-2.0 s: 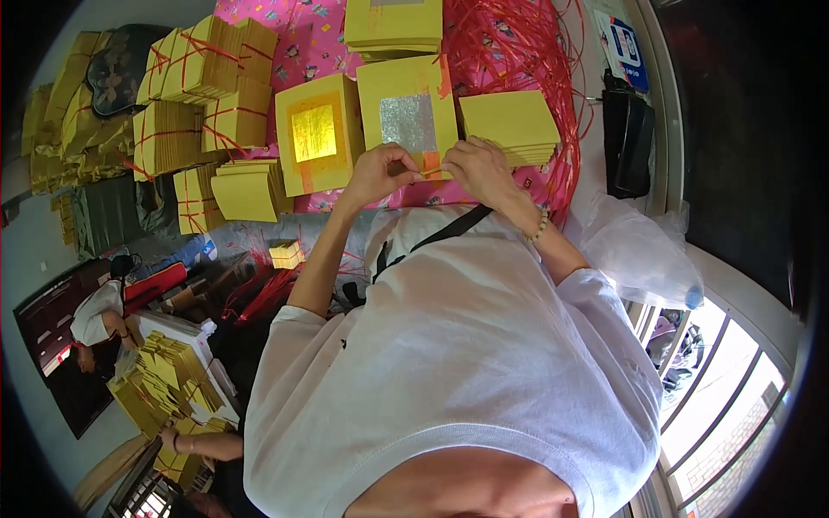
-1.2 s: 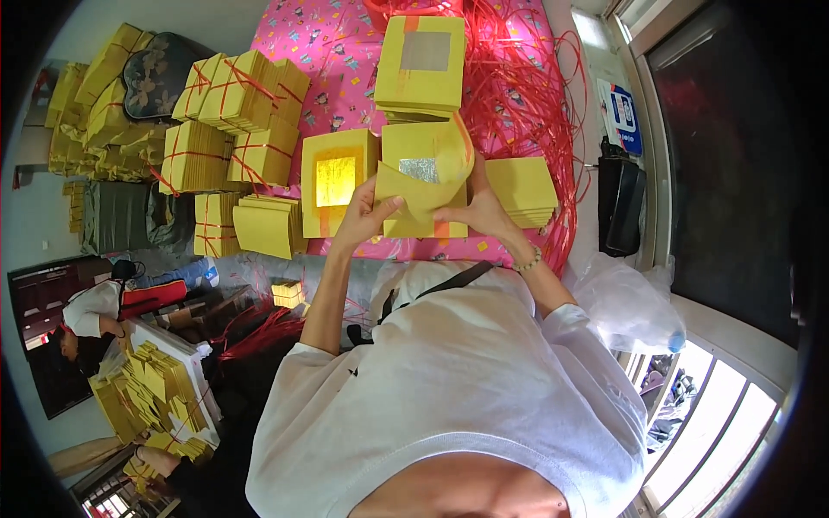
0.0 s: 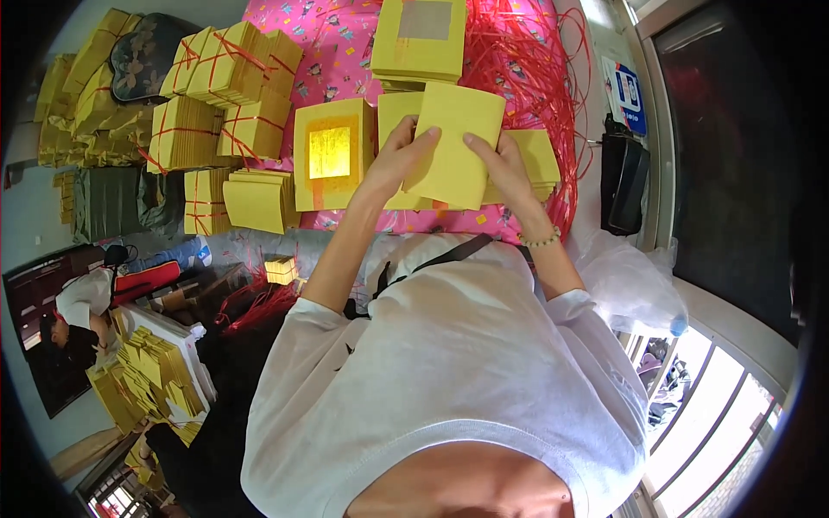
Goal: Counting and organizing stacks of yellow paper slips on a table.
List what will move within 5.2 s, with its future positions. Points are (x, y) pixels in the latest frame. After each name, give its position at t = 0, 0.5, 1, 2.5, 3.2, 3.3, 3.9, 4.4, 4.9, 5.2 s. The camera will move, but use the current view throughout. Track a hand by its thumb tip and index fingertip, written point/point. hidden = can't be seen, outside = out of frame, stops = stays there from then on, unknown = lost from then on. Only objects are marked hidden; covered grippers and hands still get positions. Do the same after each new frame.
sheaf of yellow paper with silver foil: (455, 145) (458, 142) (464, 139) (461, 137) (461, 149) (465, 151) (473, 143) (468, 145) (508, 156) (505, 163)
left hand: (439, 132)/(438, 121) (445, 128)/(448, 113) (451, 134)/(447, 114) (450, 123)/(454, 109) (450, 136)/(451, 118) (453, 136)/(456, 118) (463, 128)/(466, 115) (459, 133)/(460, 119) (508, 141)/(512, 133) (504, 152)/(507, 137)
right hand: (466, 137)/(462, 126) (477, 129)/(471, 123) (481, 132)/(478, 117) (498, 101)/(490, 108) (494, 133)/(485, 134) (489, 144)/(480, 148) (491, 164)/(482, 166) (481, 191)/(474, 189) (496, 182)/(486, 188) (495, 184)/(491, 193)

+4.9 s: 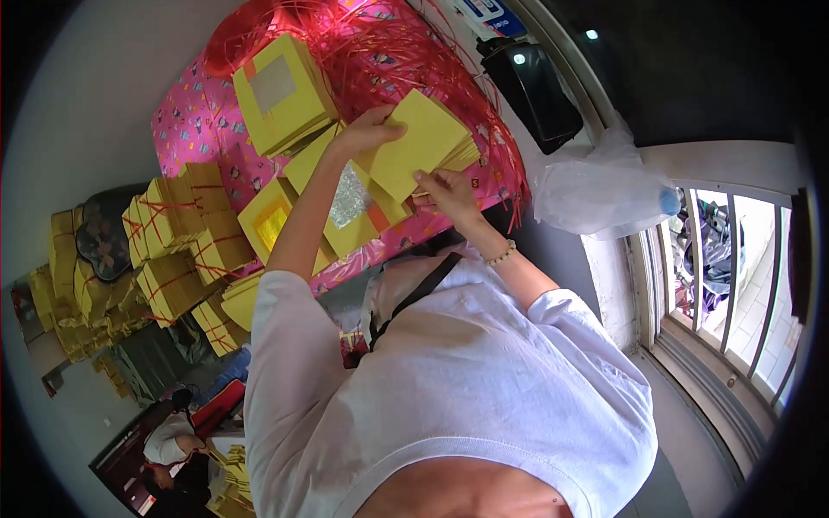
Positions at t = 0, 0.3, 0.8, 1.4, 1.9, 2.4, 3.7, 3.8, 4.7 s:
stack of folded yellow paper: (452, 153) (452, 153) (433, 146) (414, 125) (252, 219) (258, 240) (263, 230) (274, 223) (288, 216)
left hand: (406, 130)/(410, 118) (418, 137)/(416, 120) (423, 140)/(413, 123) (394, 137)/(387, 106) (340, 208)/(311, 170) (358, 220)/(316, 183) (330, 180)/(316, 173) (334, 174)/(324, 175) (327, 179)/(312, 171)
right hand: (417, 173)/(416, 183) (423, 173)/(430, 180) (433, 161)/(442, 153) (424, 160)/(454, 128) (366, 200)/(352, 145) (368, 219)/(346, 153) (342, 166)/(346, 156) (346, 161)/(351, 157) (365, 155)/(359, 137)

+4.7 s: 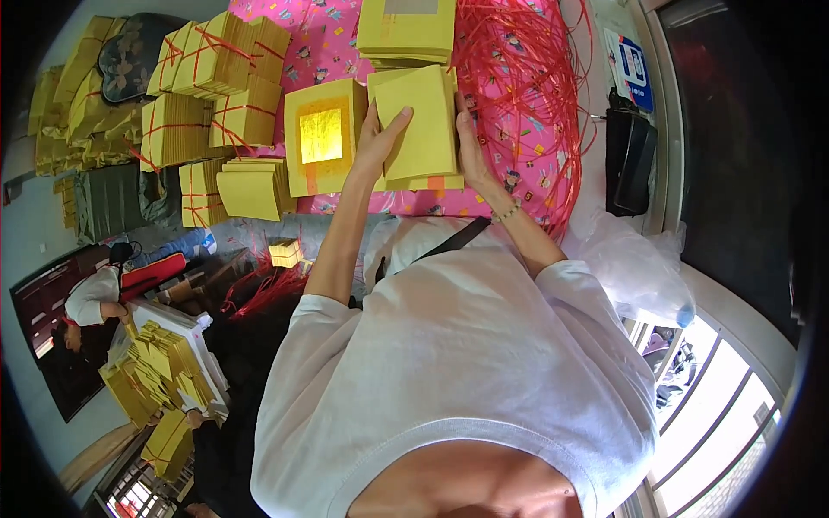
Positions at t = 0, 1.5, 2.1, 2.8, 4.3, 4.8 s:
left hand: (409, 111)/(393, 95) (410, 114)/(413, 76) (408, 115)/(407, 80) unknown
right hand: (464, 114)/(459, 94) (445, 184)/(461, 149) (444, 184)/(460, 148) (441, 186)/(458, 150) (341, 180)/(335, 161) (262, 174)/(283, 147)

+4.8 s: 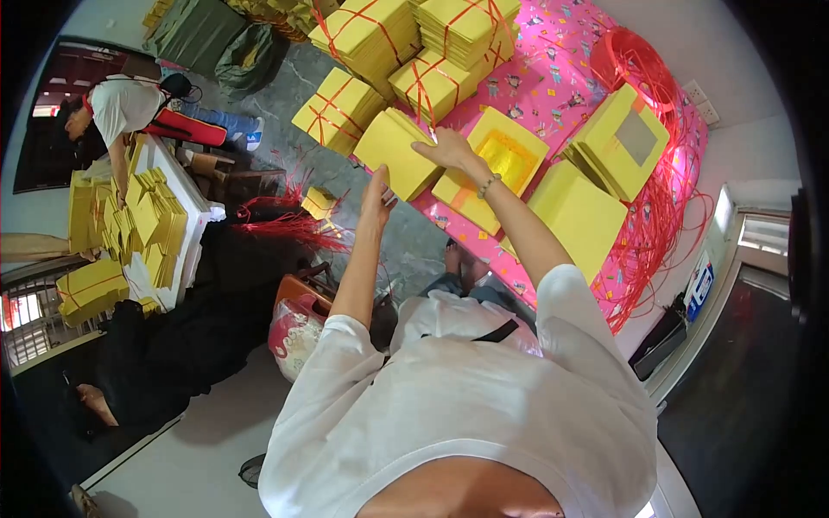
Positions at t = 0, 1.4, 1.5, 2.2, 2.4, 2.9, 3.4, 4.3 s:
stack of folded yellow paper: (398, 153) (426, 197) (429, 199) (492, 232) (496, 238) (505, 255) (494, 249) (486, 241)
left hand: (380, 166)/(385, 173) (421, 228)/(414, 186) (426, 231)/(418, 187) (475, 265)/(476, 199) (480, 268)/(479, 198) unknown
right hand: (412, 146)/(439, 136) (438, 231)/(478, 163) (441, 235)/(483, 167) (488, 305)/(554, 216) (492, 306)/(561, 223) (532, 300)/(560, 234) (508, 314)/(557, 234) (510, 304)/(555, 230)

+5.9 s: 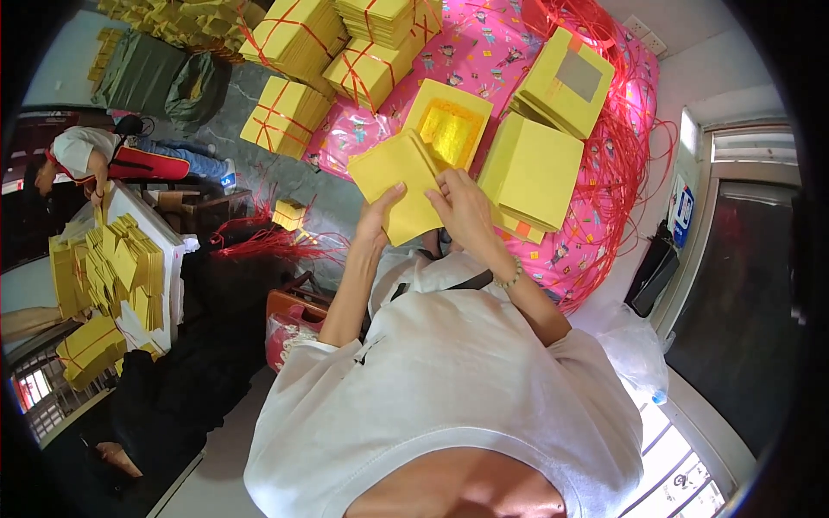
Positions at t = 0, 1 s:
left hand: (402, 186)/(400, 174) (367, 189)/(379, 183)
right hand: (429, 195)/(442, 189) (451, 116)/(464, 118)

